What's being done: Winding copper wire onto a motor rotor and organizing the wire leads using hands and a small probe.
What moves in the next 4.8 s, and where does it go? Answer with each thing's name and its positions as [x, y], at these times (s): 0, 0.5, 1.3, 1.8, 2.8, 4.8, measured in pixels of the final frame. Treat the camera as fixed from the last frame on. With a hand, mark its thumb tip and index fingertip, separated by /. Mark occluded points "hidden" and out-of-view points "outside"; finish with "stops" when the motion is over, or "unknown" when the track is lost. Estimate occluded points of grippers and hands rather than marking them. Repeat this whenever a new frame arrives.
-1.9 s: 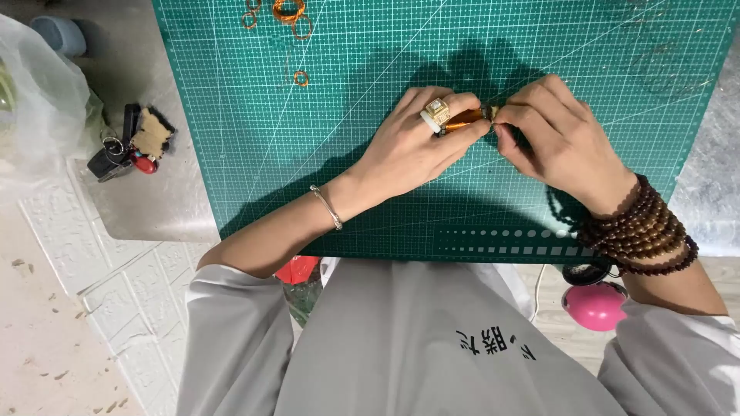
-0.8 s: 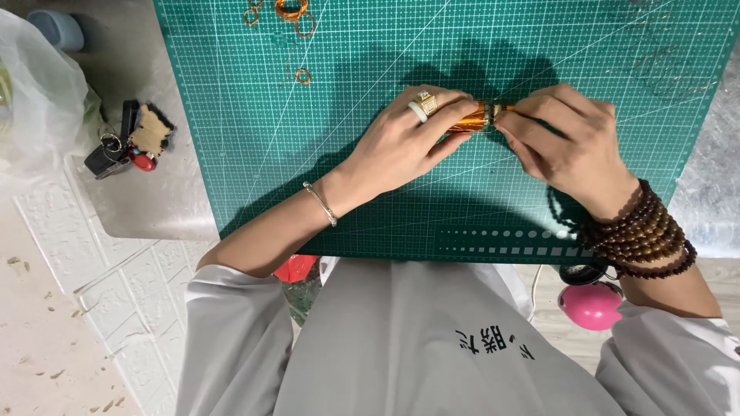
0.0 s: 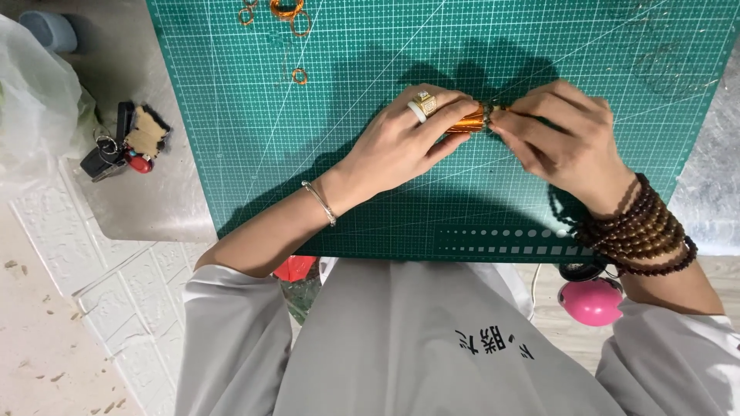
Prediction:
left hand: [466, 134]/[471, 105] [467, 133]/[472, 106] [435, 117]/[430, 120] [434, 128]/[435, 98] [440, 101]/[432, 100] unknown
right hand: [494, 126]/[499, 121] [497, 117]/[505, 120] [475, 143]/[484, 100] [474, 138]/[481, 96] [478, 123]/[463, 109] [701, 341]/[702, 410]

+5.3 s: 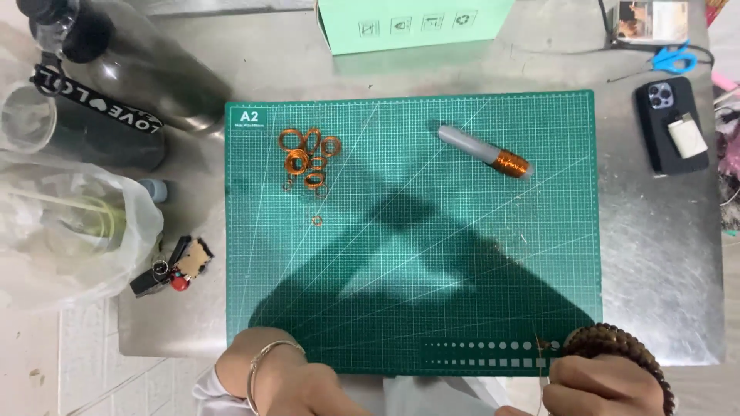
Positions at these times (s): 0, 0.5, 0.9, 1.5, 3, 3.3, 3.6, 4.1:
copper-wound motor rotor: hidden outside [435, 269] [418, 226] [415, 235] [413, 234] stops
right hand: [514, 400]/outside [476, 400]/[487, 370] [434, 287]/[434, 244] [419, 242]/[422, 211] [422, 240]/[427, 223] [421, 240]/[430, 226] [420, 240]/[427, 226] [414, 252]/[414, 233]

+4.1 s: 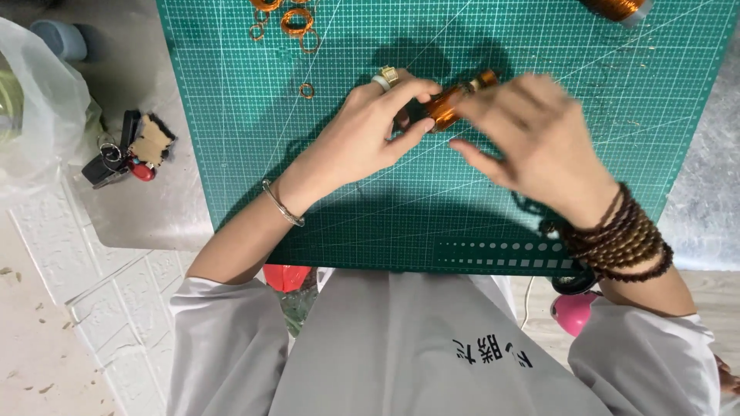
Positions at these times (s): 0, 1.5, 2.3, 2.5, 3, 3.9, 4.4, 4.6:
copper-wound motor rotor: [446, 106] [463, 101] [451, 99] [453, 98] [459, 102] [461, 108] [455, 97] [454, 103]
left hand: [429, 122]/[435, 98] [465, 125]/[455, 90] [452, 121]/[444, 80] [454, 122]/[443, 81] [459, 128]/[448, 85] [460, 131]/[454, 91] [456, 121]/[448, 82] [453, 123]/[451, 87]
right hand: [450, 140]/[453, 112] [469, 145]/[469, 142] [479, 137]/[478, 145] [472, 148]/[472, 156] [474, 126]/[476, 133] [478, 126]/[481, 136] [468, 154]/[465, 168] [564, 113]/[555, 117]

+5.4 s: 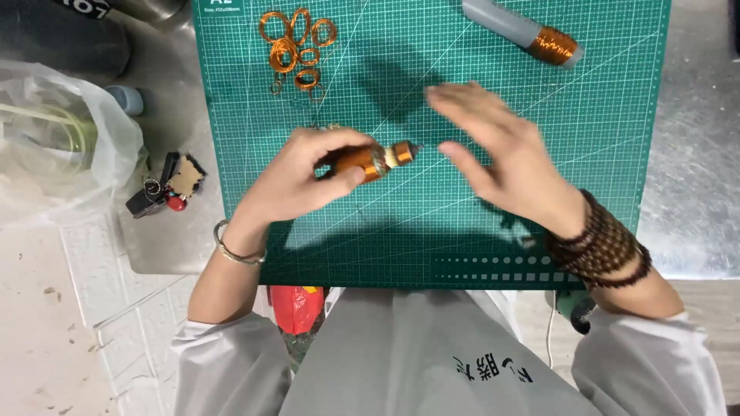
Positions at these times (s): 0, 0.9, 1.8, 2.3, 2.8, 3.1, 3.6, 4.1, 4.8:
copper-wound motor rotor: [364, 164] [398, 161] [425, 127] stops
left hand: [363, 170]/[378, 154] [406, 178]/[408, 135] [412, 145]/[418, 92] [406, 147]/[412, 94] [409, 141]/[413, 89] [404, 144]/[413, 93] stops
right hand: [439, 146]/[430, 100] [461, 174]/[455, 168] [442, 183]/[435, 176] [446, 175]/[441, 174] [449, 167]/[445, 166] [442, 175]/[437, 175] stops

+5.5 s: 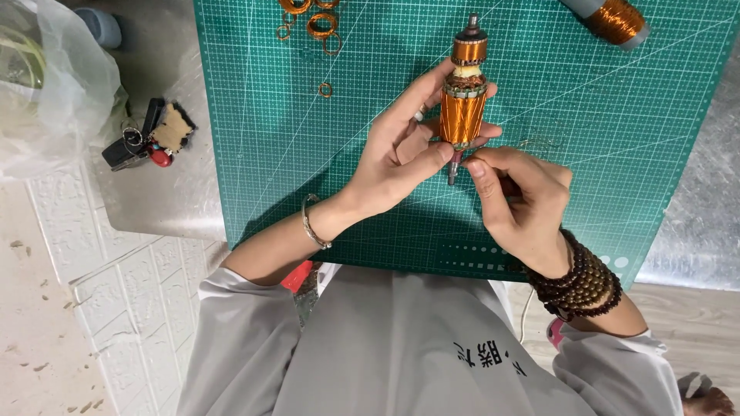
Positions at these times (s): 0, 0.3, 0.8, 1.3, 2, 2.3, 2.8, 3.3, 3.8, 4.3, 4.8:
copper-wound motor rotor: [464, 107] [462, 107] [463, 111] [460, 115] [461, 117] [471, 126] [477, 137] [479, 143] [479, 146] [476, 140] [464, 132]
left hand: [454, 143]/[453, 63] [457, 148]/[455, 65] [454, 151]/[456, 67] [454, 144]/[469, 75] [458, 150]/[476, 80] [461, 161]/[491, 89] [464, 175]/[498, 102] [463, 180]/[496, 106] [464, 180]/[496, 112] [465, 176]/[495, 107] [452, 163]/[493, 93]
right hand: [473, 164]/[468, 164] [472, 165]/[467, 166] [472, 169]/[465, 165] [470, 174]/[465, 172] [471, 176]/[470, 178] [494, 165]/[499, 161] [519, 145]/[524, 144] [521, 131]/[523, 126] [518, 130]/[524, 127] [522, 132]/[524, 135] [532, 157]/[538, 156]

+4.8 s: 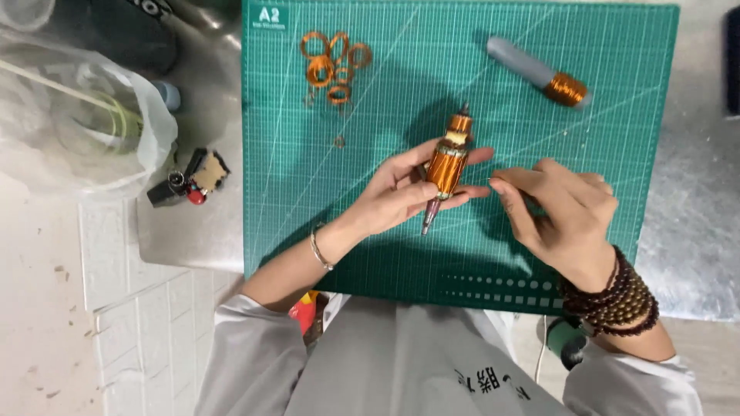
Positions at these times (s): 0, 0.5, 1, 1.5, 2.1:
copper-wound motor rotor: [446, 166] [453, 192] [451, 182] [412, 130] [418, 131]
left hand: [438, 188]/[467, 140] [440, 215]/[474, 164] [441, 205]/[471, 151] [421, 157]/[417, 95] [416, 153]/[419, 95]
right hand: [498, 183]/[504, 184] [501, 188]/[495, 180] [499, 173]/[498, 170] [465, 199]/[454, 204] [459, 198]/[451, 206]

